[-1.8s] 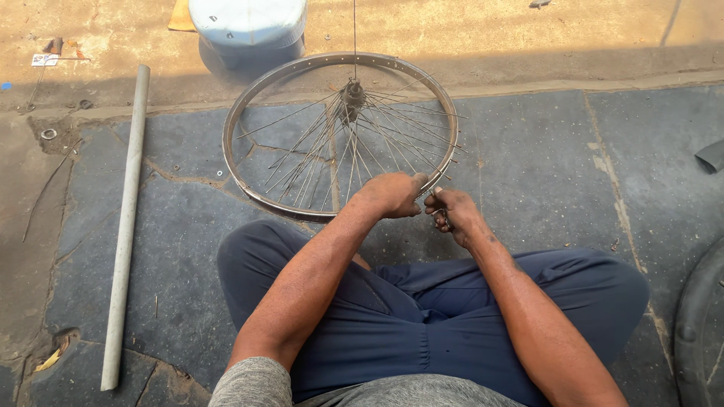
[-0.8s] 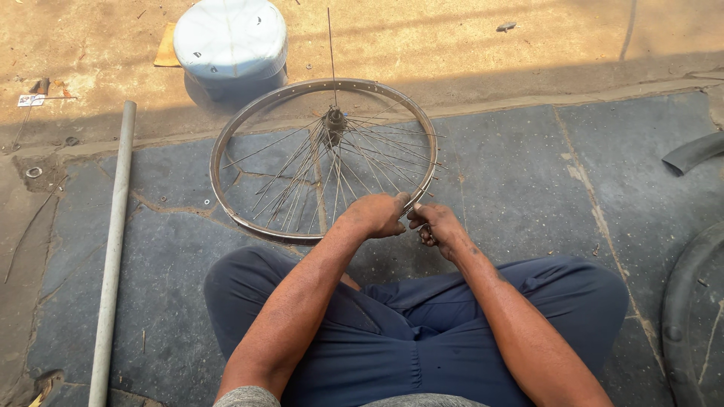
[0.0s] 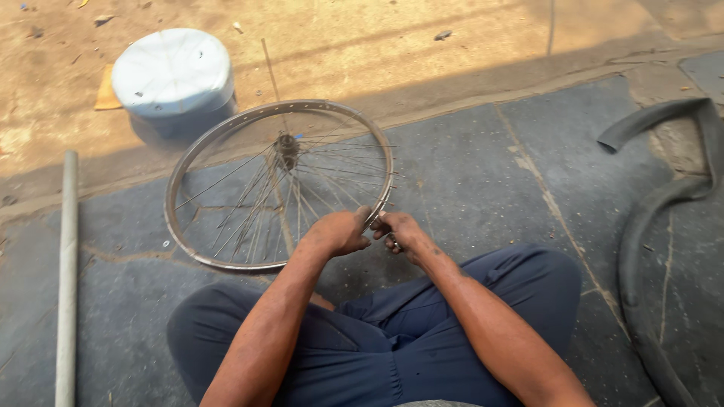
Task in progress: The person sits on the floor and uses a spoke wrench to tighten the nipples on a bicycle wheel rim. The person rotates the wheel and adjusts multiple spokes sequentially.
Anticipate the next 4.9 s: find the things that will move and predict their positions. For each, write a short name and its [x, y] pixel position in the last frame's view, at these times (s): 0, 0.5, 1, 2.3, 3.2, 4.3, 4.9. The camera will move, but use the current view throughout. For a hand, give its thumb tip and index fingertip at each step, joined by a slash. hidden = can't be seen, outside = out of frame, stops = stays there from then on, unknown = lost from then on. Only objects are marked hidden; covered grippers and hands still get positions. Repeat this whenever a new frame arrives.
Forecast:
small round metal spoke wrench: [393, 242] [393, 239] [390, 244] [391, 243] [386, 245] [393, 237] [400, 226]
left hand: [364, 243]/[362, 218] [363, 243]/[362, 219] [366, 245]/[367, 217] [348, 246]/[355, 234] [368, 246]/[362, 228] [358, 218]/[353, 205] [361, 219]/[356, 213]
right hand: [381, 216]/[376, 228] [378, 218]/[378, 230] [378, 219]/[377, 230] [381, 222]/[379, 220] [377, 217]/[374, 234] [378, 221]/[377, 235] [401, 217]/[397, 216]

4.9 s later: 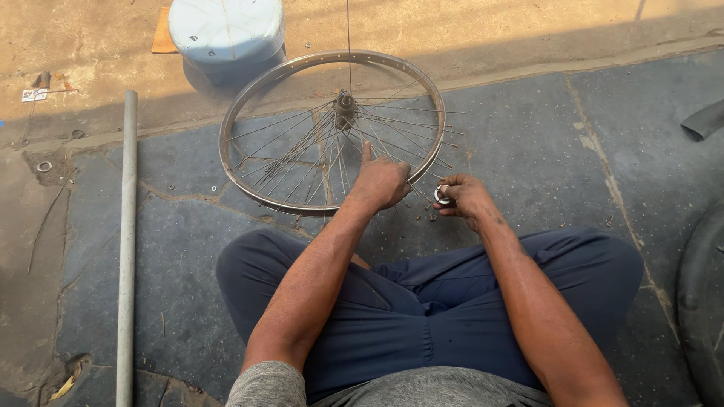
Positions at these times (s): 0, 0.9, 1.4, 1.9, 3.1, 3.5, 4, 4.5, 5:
metal spoked bicycle wheel: [334, 131] [338, 130] [340, 129] [330, 137] [326, 130] [331, 130] [325, 132] [328, 131] [319, 144]
small round metal spoke wrench: [442, 196] [430, 203] [434, 201] [427, 205] [422, 199] [422, 199] [428, 194] [431, 192] [423, 204]
left hand: [404, 184]/[400, 177] [408, 188]/[401, 180] [409, 187]/[403, 178] [424, 189]/[415, 172] [420, 209]/[426, 186] [418, 201]/[426, 183] [417, 196]/[416, 189] [416, 197]/[427, 187] [411, 204]/[417, 196]
right hand: [444, 187]/[440, 186] [433, 205]/[426, 200] [435, 202]/[433, 201] [432, 204]/[428, 200] [434, 177]/[417, 209] [429, 180]/[420, 211] [420, 190]/[421, 205] [421, 198]/[435, 195] [411, 214]/[426, 205]

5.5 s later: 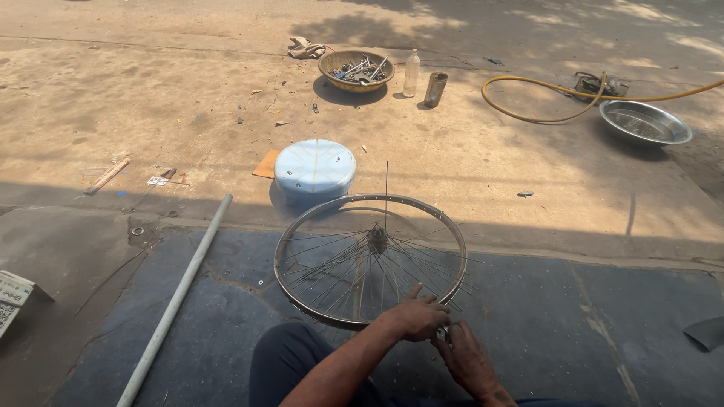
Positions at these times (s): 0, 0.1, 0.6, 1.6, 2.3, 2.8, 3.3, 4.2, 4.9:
metal spoked bicycle wheel: [371, 258] [370, 260] [375, 255] [382, 258] stops
small round metal spoke wrench: [446, 332] [443, 334] [447, 328] [448, 336] [434, 336] [437, 341] [439, 347] [440, 333] [436, 344]
left hand: [438, 334]/[447, 326] [438, 338]/[446, 330] [442, 320]/[448, 316] [444, 329]/[453, 325] [430, 336]/[441, 323] [425, 341]/[441, 328] [432, 342]/[440, 331] [429, 329]/[444, 317] [427, 328]/[433, 319]
right hand: [435, 341]/[448, 334] [435, 344]/[445, 333] [448, 323]/[433, 349] [455, 322]/[437, 343] [439, 332]/[426, 347] [433, 346]/[435, 342] [444, 337]/[434, 348] [445, 335]/[439, 343] [438, 343]/[434, 333]

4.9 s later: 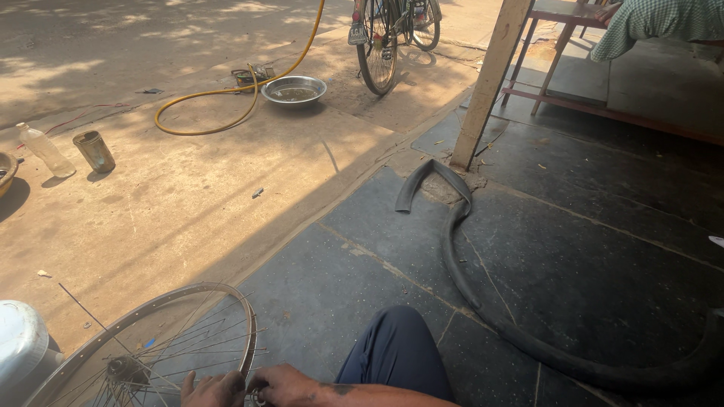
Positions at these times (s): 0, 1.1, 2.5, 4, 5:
metal spoked bicycle wheel: [129, 381] outside outside [119, 404] [121, 404]
left hand: [238, 394]/[238, 380] [225, 394]/[228, 392] [224, 392]/[230, 387] [230, 387]/[234, 383] [233, 388]/[236, 383]
right hand: [259, 394]/[251, 389] [246, 397]/[245, 401] [241, 395]/outside [244, 393]/[247, 402] [246, 397]/[252, 399]

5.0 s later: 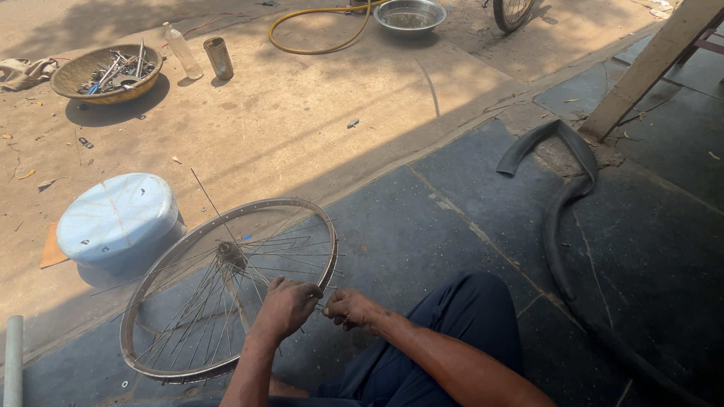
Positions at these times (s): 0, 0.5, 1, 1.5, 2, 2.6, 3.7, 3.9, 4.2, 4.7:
metal spoked bicycle wheel: [230, 284] [230, 283] [231, 281] [232, 280] [234, 278] [231, 280] [240, 272] [238, 269] [233, 267] [231, 273]
small round metal spoke wrench: [329, 311] [332, 310] [336, 316] [340, 317] [339, 315] [338, 319] [339, 306] [338, 301] [341, 302] [344, 302]
left hand: [315, 298]/[317, 295] [315, 297]/[318, 294] [316, 295]/[318, 293] [315, 296]/[318, 293] [314, 296]/[319, 294] [309, 298]/[315, 297] [325, 307]/[324, 282] [322, 301]/[325, 278] [314, 296]/[324, 285] [315, 300]/[324, 295]
right hand: [323, 309]/[327, 312] [326, 303]/[327, 311] [326, 303]/[325, 315] [325, 305]/[327, 315] [325, 310]/[329, 313] [328, 314]/[332, 316] [333, 302]/[338, 310] [332, 302]/[339, 312] [330, 299]/[337, 311] [346, 300]/[338, 297]

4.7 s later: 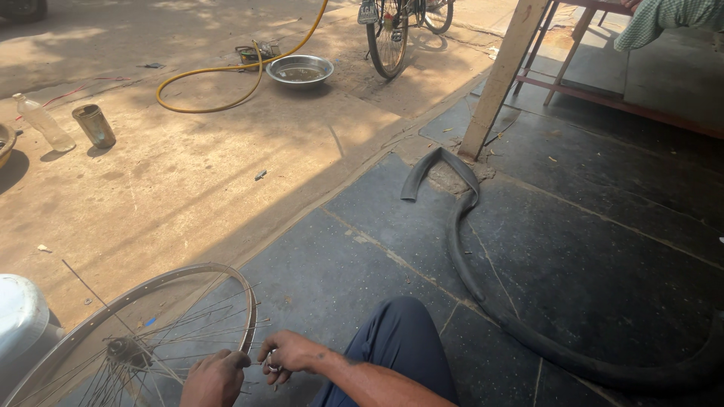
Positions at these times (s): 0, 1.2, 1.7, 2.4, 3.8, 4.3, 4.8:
right hand: [274, 358]/[266, 358] [268, 349]/[261, 351] [265, 345]/[263, 355] [271, 365]/[261, 354] [273, 377]/[277, 370] [275, 359]/[269, 357] [265, 356]/[258, 354]

